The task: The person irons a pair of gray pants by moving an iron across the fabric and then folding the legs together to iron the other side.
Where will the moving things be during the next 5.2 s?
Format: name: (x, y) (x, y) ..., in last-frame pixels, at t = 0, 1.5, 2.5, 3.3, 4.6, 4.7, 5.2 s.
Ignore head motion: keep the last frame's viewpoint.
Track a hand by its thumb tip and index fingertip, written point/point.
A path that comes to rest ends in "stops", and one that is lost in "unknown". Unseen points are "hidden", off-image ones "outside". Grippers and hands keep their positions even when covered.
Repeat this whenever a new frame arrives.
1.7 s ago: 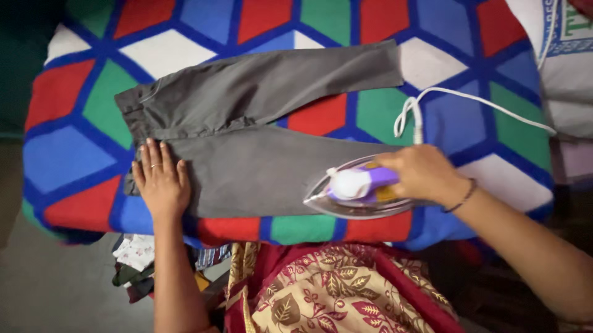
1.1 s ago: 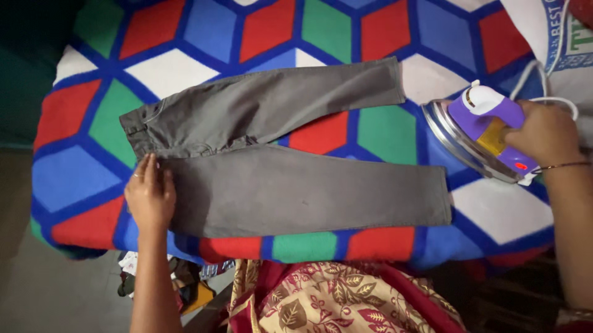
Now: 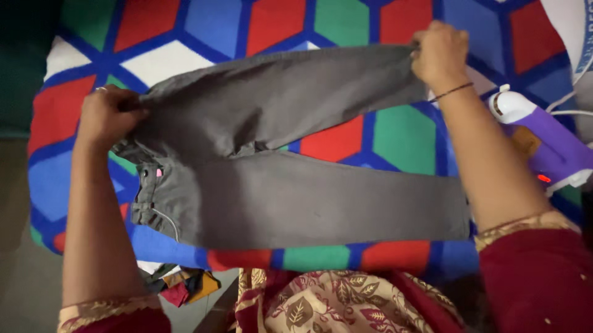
gray pants: (273, 159) (295, 183) (290, 166) stops
left hand: (144, 114)/(136, 98) (164, 217)/(172, 177) (156, 210)/(168, 183) (204, 195)/(192, 183) (220, 190)/(211, 167) (237, 180)/(234, 158) (249, 194)/(218, 140)
right hand: (414, 60)/(415, 53) (456, 219)/(445, 201) (447, 181)/(442, 169) (325, 142)/(327, 132) (249, 122)/(259, 110) (249, 130)/(253, 119) (256, 178)/(250, 136)

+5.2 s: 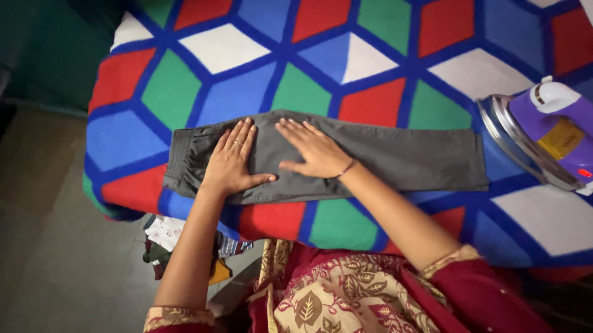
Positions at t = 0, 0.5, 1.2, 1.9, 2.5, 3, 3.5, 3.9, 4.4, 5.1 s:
purple and white iron: (549, 136) (549, 136) (549, 136) (549, 136) (549, 136) (549, 136) (542, 138) (531, 140) (426, 157) (409, 161)
left hand: (274, 180)/(250, 124) (323, 187)/(312, 131) (319, 193)/(303, 131) (317, 188)/(302, 130) (323, 177)/(300, 126) (269, 168)/(238, 124) (316, 171)/(289, 126) (318, 173)/(291, 128) (316, 171)/(288, 126) (313, 161)/(286, 124)
right hand: (283, 164)/(282, 122) (349, 131)/(353, 126) (381, 157)/(391, 121) (418, 148)/(440, 117) (367, 156)/(386, 123) (437, 160)/(461, 128) (546, 124)/(568, 115) (531, 126)/(555, 114) (432, 148)/(431, 135) (416, 155)/(409, 141)

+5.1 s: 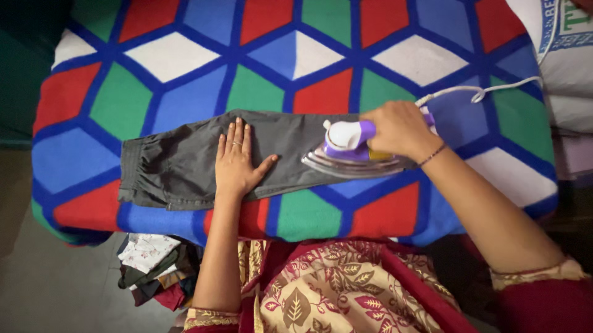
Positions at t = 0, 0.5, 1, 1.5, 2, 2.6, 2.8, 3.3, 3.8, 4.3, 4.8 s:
purple and white iron: (366, 146) (333, 122) (320, 148) (401, 146) (425, 129) (353, 137) (317, 139) (270, 128) (227, 143) (218, 161) (296, 153)
left hand: (276, 157)/(245, 124) (252, 146)/(236, 124) (249, 145)/(235, 124) (251, 146)/(236, 124) (250, 144)/(236, 122) (248, 146)/(234, 124) (242, 152)/(225, 130) (197, 168)/(163, 147) (147, 177)/(114, 163) (137, 180)/(119, 173) (138, 179)/(120, 175)
right hand: (372, 140)/(363, 127) (332, 110)/(331, 103) (325, 137)/(317, 127) (405, 143)/(397, 122) (427, 116)/(427, 104) (351, 126)/(351, 118) (316, 127)/(313, 115) (265, 118)/(264, 110) (224, 130)/(219, 124) (214, 149)/(208, 143) (307, 147)/(292, 139)

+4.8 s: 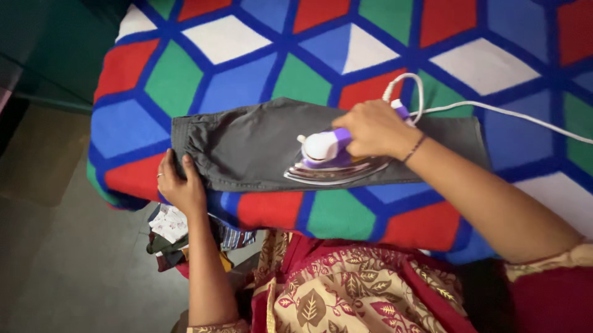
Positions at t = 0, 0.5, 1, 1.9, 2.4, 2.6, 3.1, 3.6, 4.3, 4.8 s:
purple and white iron: (345, 151) (296, 156) (264, 135) (321, 137) (268, 140) (288, 159) (405, 174) (380, 157) (271, 133) (326, 155)
right hand: (356, 146)/(340, 135) (298, 147)/(288, 137) (263, 126)/(259, 117) (321, 131)/(316, 116) (264, 129)/(262, 122) (292, 149)/(286, 142) (421, 179)/(409, 160) (386, 155)/(383, 135) (269, 125)/(269, 114) (331, 150)/(332, 141)

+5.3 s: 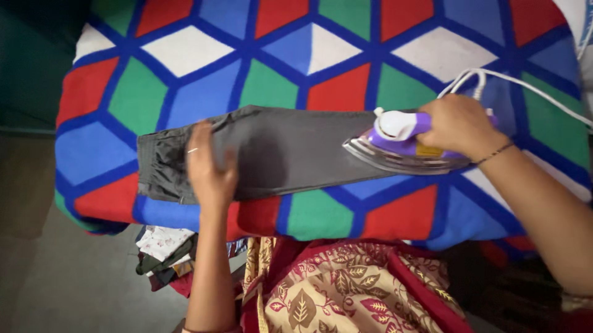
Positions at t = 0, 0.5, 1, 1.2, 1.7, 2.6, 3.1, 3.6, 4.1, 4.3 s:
purple and white iron: (415, 142) (482, 135) (425, 139) (372, 136) (317, 137) (441, 134) (331, 126) (299, 132) (377, 159) (421, 147)
left hand: (227, 147)/(204, 123) (253, 153)/(229, 126) (253, 151)/(229, 126) (251, 150)/(230, 127) (237, 149)/(227, 130) (238, 146)/(222, 128) (234, 149)/(221, 130) stops
right hand: (423, 136)/(421, 124) (494, 126)/(498, 110) (431, 132)/(431, 115) (372, 129)/(373, 118) (313, 127)/(313, 117) (440, 122)/(443, 103) (328, 113)/(327, 102) (298, 122)/(294, 112) (388, 156)/(373, 136) (432, 145)/(420, 120)

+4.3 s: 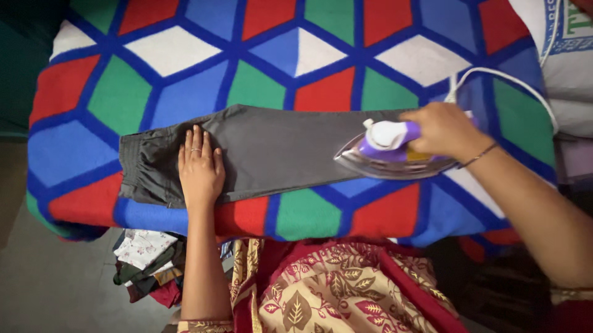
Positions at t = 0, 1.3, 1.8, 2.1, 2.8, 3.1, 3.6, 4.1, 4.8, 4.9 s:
purple and white iron: (401, 148) (294, 124) (358, 156) (426, 137) (375, 114) (380, 142) (352, 141) (318, 116) (367, 130) (369, 105)
right hand: (411, 146)/(400, 122) (291, 116)/(291, 106) (367, 153)/(351, 132) (436, 133)/(425, 110) (369, 95)/(390, 69) (379, 132)/(396, 97) (354, 139)/(358, 101) (315, 102)/(329, 66) (366, 122)/(386, 87) (369, 90)/(390, 56)

